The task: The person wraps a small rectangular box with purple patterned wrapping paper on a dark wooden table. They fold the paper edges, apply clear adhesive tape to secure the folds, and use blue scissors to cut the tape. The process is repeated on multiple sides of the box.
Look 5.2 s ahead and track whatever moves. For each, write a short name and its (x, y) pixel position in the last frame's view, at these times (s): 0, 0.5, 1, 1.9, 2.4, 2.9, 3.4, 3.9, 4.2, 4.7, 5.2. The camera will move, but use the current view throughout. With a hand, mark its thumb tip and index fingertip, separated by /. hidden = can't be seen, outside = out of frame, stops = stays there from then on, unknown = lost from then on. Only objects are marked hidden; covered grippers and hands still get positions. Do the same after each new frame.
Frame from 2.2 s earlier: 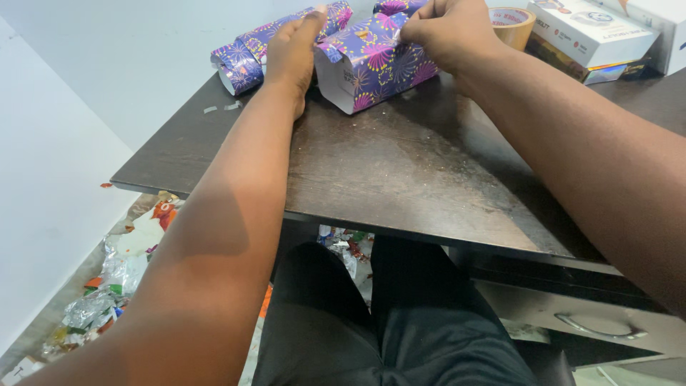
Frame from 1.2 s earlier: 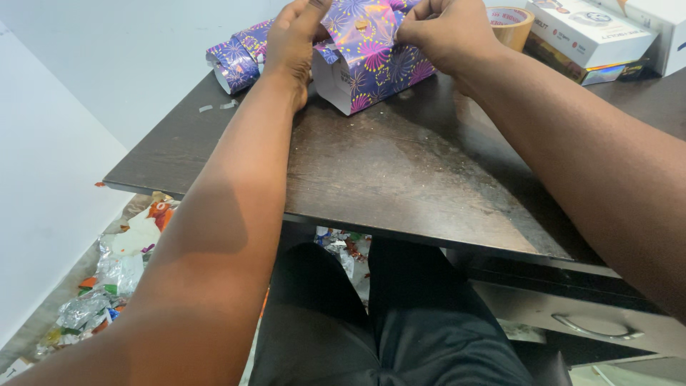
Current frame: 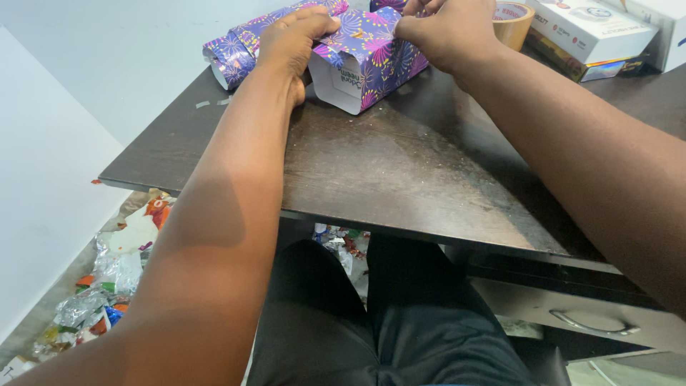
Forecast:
small box wrapped in purple patterned paper: (368, 58) (364, 58) (362, 58) (377, 49) (375, 40) (369, 35) (383, 30) (385, 33) (379, 30) (373, 24) (369, 19)
left hand: (336, 23)/(328, 10) (330, 33)/(324, 34) (322, 32)/(318, 33) (349, 45)/(334, 37) (347, 20)/(347, 39) (327, 10)/(340, 16) (333, 6)/(348, 49) (335, 15)/(367, 45) (330, 13)/(364, 42) (320, 12)/(368, 27) (314, 8)/(356, 18)
right hand: (399, 32)/(409, 21) (400, 28)/(410, 30) (396, 28)/(406, 27) (411, 23)/(430, 21) (408, 12)/(425, 24) (408, 22)/(398, 34) (410, 14)/(389, 24) (398, 16)/(388, 26) outside/(393, 13) (408, 4)/(400, 3) outside/(389, 2)

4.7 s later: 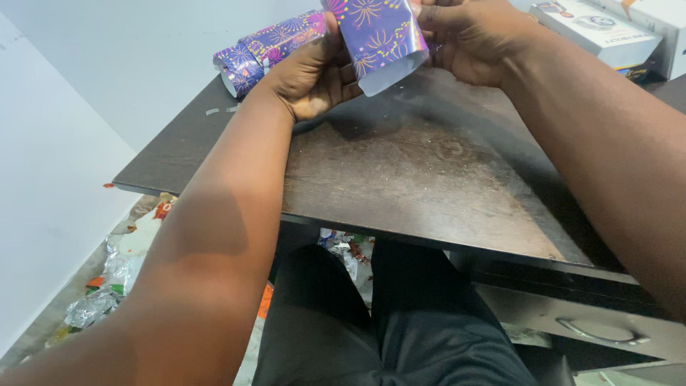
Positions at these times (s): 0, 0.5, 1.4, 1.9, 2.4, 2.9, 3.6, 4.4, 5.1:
small box wrapped in purple patterned paper: (377, 34) (374, 29) (363, 28) (354, 30) (358, 36) (374, 50) (372, 61) (355, 49) (354, 50)
roll of brown tape: (503, 32) (503, 32) (503, 32) (503, 32) (503, 32) (503, 32) (503, 32) (477, 24) (444, 35)
left hand: (325, 23)/(372, 37) (320, 20)/(361, 29) (324, 17)/(357, 30) (349, 19)/(358, 28) (362, 24)/(368, 42) (352, 20)/(293, 10) (379, 62)/(360, 33) (365, 53)/(353, 29) (361, 41)/(351, 38)
right hand: (411, 15)/(404, 14) (409, 8)/(393, 13) (465, 50)/(470, 29) (377, 42)/(393, 1) (387, 51)/(402, 15) (401, 65)/(407, 21) (399, 65)/(390, 26) (462, 35)/(484, 11) (453, 3)/(461, 14)

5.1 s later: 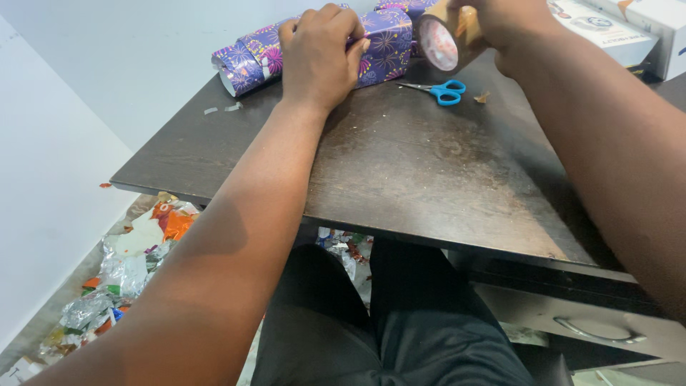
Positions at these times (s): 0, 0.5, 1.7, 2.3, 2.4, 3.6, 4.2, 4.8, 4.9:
small box wrapped in purple patterned paper: (361, 50) (363, 50) (363, 48) (341, 46) stops
roll of brown tape: (452, 36) (463, 47) (426, 54) (425, 52) (421, 52) (432, 56) (430, 58) (438, 64) (437, 65)
left hand: (366, 41)/(357, 38) (367, 41)/(359, 37) (362, 43)/(356, 25) (382, 39)/(381, 20) (400, 44)/(396, 12) (413, 53)/(399, 28) (406, 54)/(398, 39) (408, 55)/(399, 48) (408, 59)/(398, 47)
right hand: (458, 5)/(466, 16) outside/(460, 8) (437, 1)/(432, 12) (426, 3)/(416, 2) (428, 7)/(407, 5) (425, 46)/(421, 30) (424, 53)/(425, 35) (424, 62)/(420, 20) (422, 64)/(414, 13)

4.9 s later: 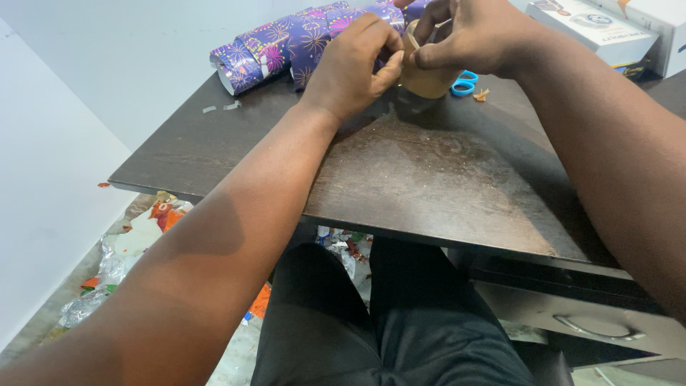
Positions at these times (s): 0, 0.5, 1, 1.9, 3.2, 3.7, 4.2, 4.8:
roll of brown tape: (430, 62) (428, 64) (428, 56) (423, 53) (420, 59) (418, 65) (423, 48) (422, 53)
left hand: (402, 57)/(392, 46) (396, 61)/(389, 48) (403, 45)/(399, 24) (390, 30)/(386, 26) (387, 22)/(379, 27) stops
right hand: (416, 62)/(407, 11) (408, 63)/(400, 9) (417, 48)/(423, 36) (423, 34)/(421, 28) (418, 17)/(405, 27) (411, 29)/(403, 18) (410, 34)/(410, 22) (412, 29)/(412, 27)

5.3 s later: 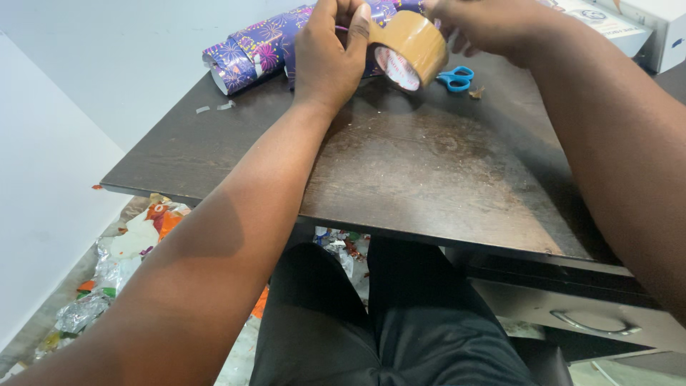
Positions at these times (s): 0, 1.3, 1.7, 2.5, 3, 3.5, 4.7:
roll of brown tape: (409, 50) (403, 67) (413, 70) (421, 73) (420, 72) (420, 75) (509, 44)
blue-handled scissors: (449, 78) (445, 2) (432, 14) (435, 18) (475, 30) (462, 79) (462, 79)
small cut piece of brown tape: hidden hidden hidden hidden (380, 22) (368, 17) (398, 15)
left hand: (367, 7)/(360, 14) (367, 4)/(360, 6) (383, 8)/outside (389, 10)/outside (375, 4)/outside outside (351, 3)/(338, 3)
right hand: (433, 16)/(434, 21) outside/(461, 1) outside/(466, 14) outside/(454, 23) (482, 8)/(483, 31) (417, 23)/(417, 23) (397, 16)/(399, 18)

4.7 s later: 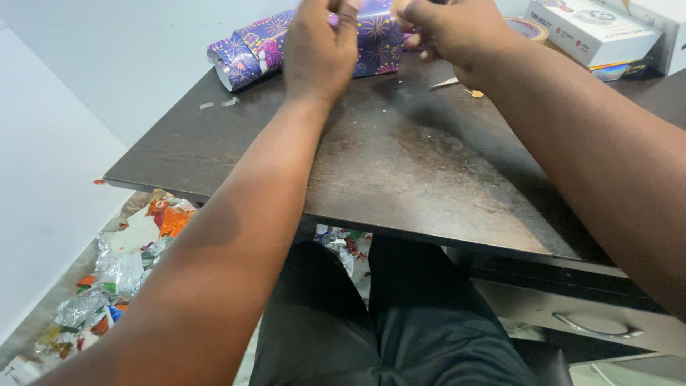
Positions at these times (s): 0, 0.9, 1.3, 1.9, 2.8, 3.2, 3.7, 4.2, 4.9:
small cut piece of brown tape: (401, 13) (408, 6) (406, 5) (395, 15) (409, 6) (382, 48) (377, 49) (378, 52) (382, 56)
left hand: (354, 0)/(341, 0) (338, 40)/(356, 19) (338, 39)/(359, 26) (362, 48)/(368, 33) (370, 36)/(355, 23) stops
right hand: (400, 15)/(402, 17) (388, 47)/(414, 5) (392, 57)/outside (398, 52)/(405, 16) (394, 23)/(407, 9) (380, 45)/(385, 55) (375, 45)/(387, 61) (376, 49)/(402, 79) (381, 40)/(412, 57)

